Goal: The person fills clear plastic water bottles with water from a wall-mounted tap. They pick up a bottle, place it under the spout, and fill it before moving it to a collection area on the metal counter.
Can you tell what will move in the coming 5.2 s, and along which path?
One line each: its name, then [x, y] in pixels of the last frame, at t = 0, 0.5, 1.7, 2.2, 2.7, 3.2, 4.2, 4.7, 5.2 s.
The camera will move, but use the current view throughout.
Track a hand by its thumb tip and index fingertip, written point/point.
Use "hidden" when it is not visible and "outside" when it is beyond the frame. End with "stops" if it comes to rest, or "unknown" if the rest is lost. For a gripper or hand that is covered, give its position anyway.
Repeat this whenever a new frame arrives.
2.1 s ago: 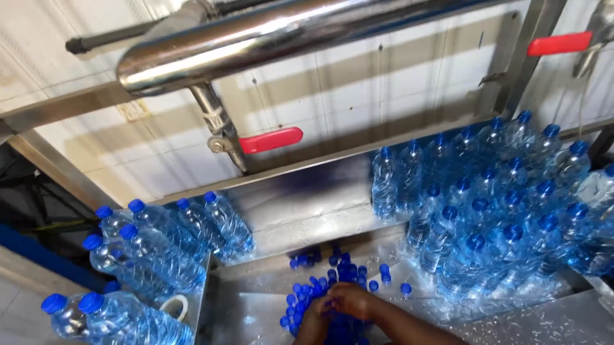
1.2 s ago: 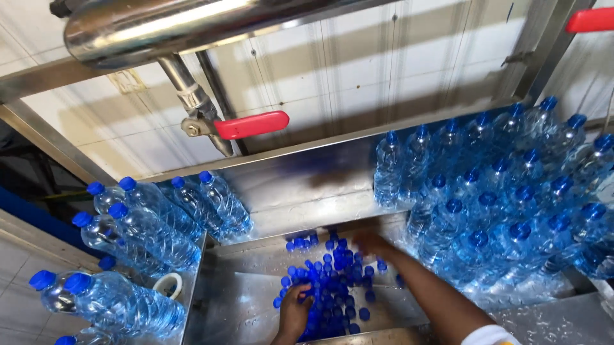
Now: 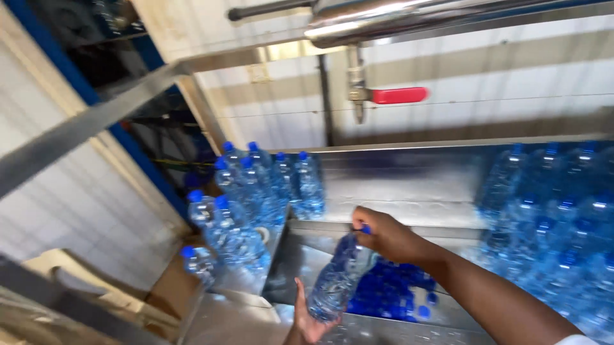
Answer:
clear plastic water bottle: [339, 275] [307, 271] [277, 290] [246, 289] [209, 264] [203, 265] [200, 257] stops
clear plastic water bottle: hidden hidden hidden hidden hidden hidden [537, 286] [498, 293] [370, 285]
blue bottle cap: [365, 230] [356, 251] [299, 280] [228, 249] [180, 227] [176, 235] [173, 229] stops
left hand: [295, 279]/[339, 285] [257, 279]/[252, 258] [228, 277]/[255, 281] [245, 332]/[223, 313] [245, 282]/[211, 268] [238, 292]/[199, 278] [364, 309]/[360, 296] [379, 300]/[378, 302] [324, 288]/[319, 274]
right hand: [359, 237]/[362, 232] [366, 226]/[349, 235] [319, 273]/[332, 258] [271, 233]/[294, 244] [185, 241]/[205, 231] outside [532, 253]/[544, 249] [496, 268]/[499, 269] [419, 262]/[407, 257]

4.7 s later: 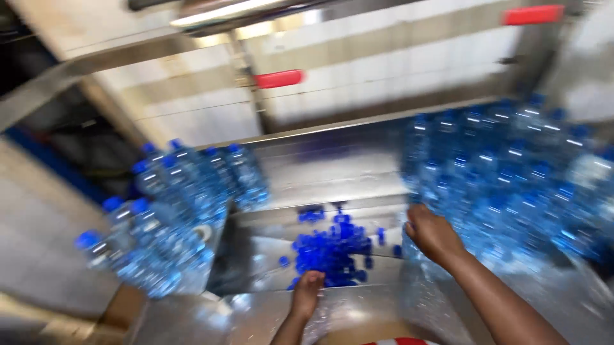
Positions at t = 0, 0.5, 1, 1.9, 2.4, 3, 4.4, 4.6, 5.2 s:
clear plastic water bottle: [418, 244] [305, 261] [256, 272] [293, 266] [280, 267] [216, 272] [167, 254] stops
clear plastic water bottle: [476, 228] [476, 228] [476, 228] [476, 228] hidden hidden hidden [477, 224] [451, 237]
blue bottle cap: hidden hidden [295, 232] hidden hidden [258, 217] [136, 222] stops
left hand: [322, 271]/[323, 273] [261, 270]/[257, 258] [216, 277]/[240, 284] [266, 279]/[248, 254] [229, 281]/[236, 280] [223, 319]/[183, 301] unknown
right hand: [411, 223]/[414, 224] [348, 230]/[339, 227] [302, 224]/[285, 219] [343, 221]/[341, 239] [323, 226]/[323, 235] [252, 204]/[266, 223] [383, 236]/[384, 236] [485, 198]/[486, 196] [439, 220]/[440, 217]

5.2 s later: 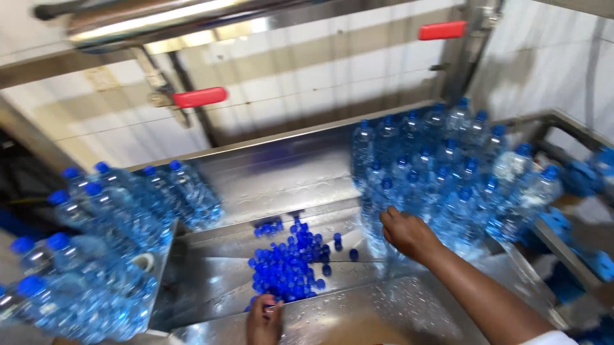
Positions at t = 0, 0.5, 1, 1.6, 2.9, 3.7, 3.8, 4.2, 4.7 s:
clear plastic water bottle: [398, 244] [273, 299] [225, 321] [167, 343] outside stops
clear plastic water bottle: [380, 215] [380, 215] [380, 215] [380, 215] [380, 215] [380, 215] [380, 215] [381, 210] [278, 285]
blue bottle cap: hidden hidden hidden [215, 282] outside outside outside stops
blue bottle cap: hidden hidden hidden hidden hidden [361, 223] [381, 191] [360, 210] [324, 243]
left hand: [279, 300]/[274, 297] [213, 309]/[241, 301] [179, 341]/[188, 340] outside outside [270, 297]/[268, 294] [284, 289]/[283, 288] [294, 294]/[291, 292] [224, 293]/[247, 287]
right hand: [388, 227]/[388, 224] [313, 235]/[306, 247] [267, 252]/[266, 259] [228, 261]/[244, 274] [269, 304]/[270, 295] [357, 225]/[357, 229] [375, 198]/[380, 195] [376, 187]/[372, 181] [314, 241]/[303, 236]

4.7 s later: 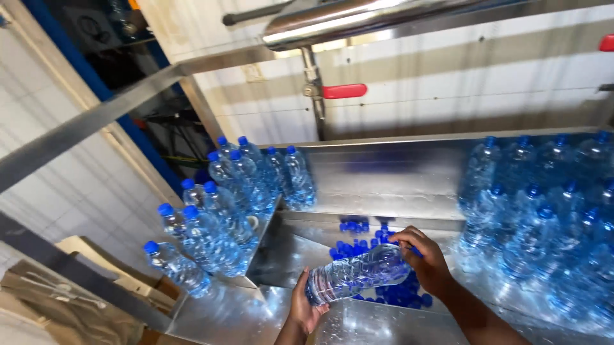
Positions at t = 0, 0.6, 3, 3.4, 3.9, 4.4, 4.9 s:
clear plastic water bottle: [359, 273] [305, 294] hidden hidden hidden [170, 290] [170, 290]
clear plastic water bottle: hidden hidden [526, 241] [526, 241] [514, 237] [386, 267] [364, 278]
blue bottle cap: [413, 250] hidden hidden hidden hidden [144, 268] [144, 268]
blue bottle cap: hidden hidden hidden [484, 263] [438, 246] [386, 227] hidden
left hand: [305, 267]/[324, 270] [266, 290]/[277, 292] [325, 304]/[314, 286] [363, 292]/[356, 284] [371, 297]/[366, 285] [404, 289]/[372, 244] [383, 284]/[352, 254]
right hand: [403, 245]/[391, 238] [357, 252]/[358, 253] [374, 295]/[377, 290] [488, 256]/[485, 252] [514, 212]/[512, 208] [385, 237]/[395, 237] [329, 239]/[336, 236]

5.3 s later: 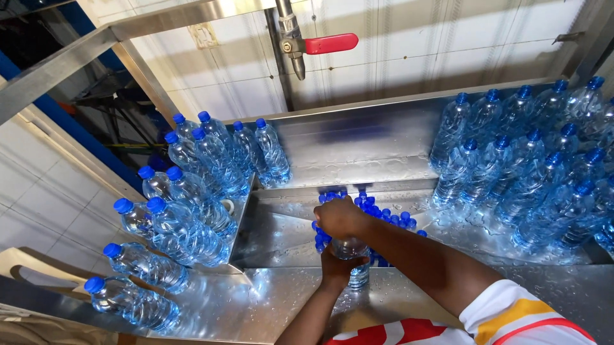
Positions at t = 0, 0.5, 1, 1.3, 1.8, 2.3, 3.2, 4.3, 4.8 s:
clear plastic water bottle: [352, 257] [354, 258] [355, 256] [355, 256] [357, 258] [356, 255] [318, 175] [309, 154] [346, 229]
blue bottle cap: hidden hidden hidden hidden hidden hidden hidden [342, 86] [338, 200]
left hand: [370, 257]/[346, 237] [374, 263]/[338, 232] [373, 253]/[353, 236] [372, 254]/[354, 236] [373, 268]/[351, 242] [380, 270]/[334, 235] [341, 184]/[310, 172] [333, 161]/[287, 144] [359, 245]/[337, 224]
right hand: [324, 222]/[324, 224] [326, 222]/[323, 224] [328, 222]/[325, 222] [330, 225]/[327, 225] [328, 223]/[326, 222] [319, 218]/[325, 220] [342, 35]/[335, 39] [331, 76]/[337, 70] [344, 201]/[348, 201]

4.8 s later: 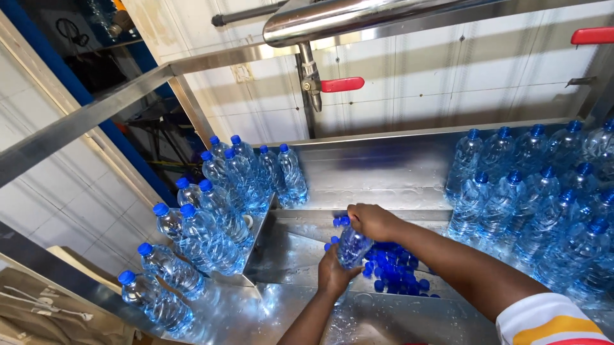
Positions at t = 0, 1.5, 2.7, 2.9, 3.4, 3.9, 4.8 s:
clear plastic water bottle: [352, 249] [316, 296] [192, 288] stops
clear plastic water bottle: [470, 207] [470, 207] [470, 207] [470, 207] [469, 206] [462, 215] [360, 294]
blue bottle cap: [345, 220] hidden [165, 267] stops
left hand: [364, 267]/[345, 245] [324, 310]/[314, 279] [207, 300]/[197, 311] [258, 289]/[251, 280] [383, 300]/[377, 291] [386, 284]/[379, 277] [361, 298]/[346, 275]
right hand: [351, 222]/[355, 222] [361, 262]/[371, 298] [332, 288]/[328, 281] [350, 280]/[344, 279] [469, 173]/[473, 168] [450, 192]/[441, 188] [322, 271]/[322, 265]

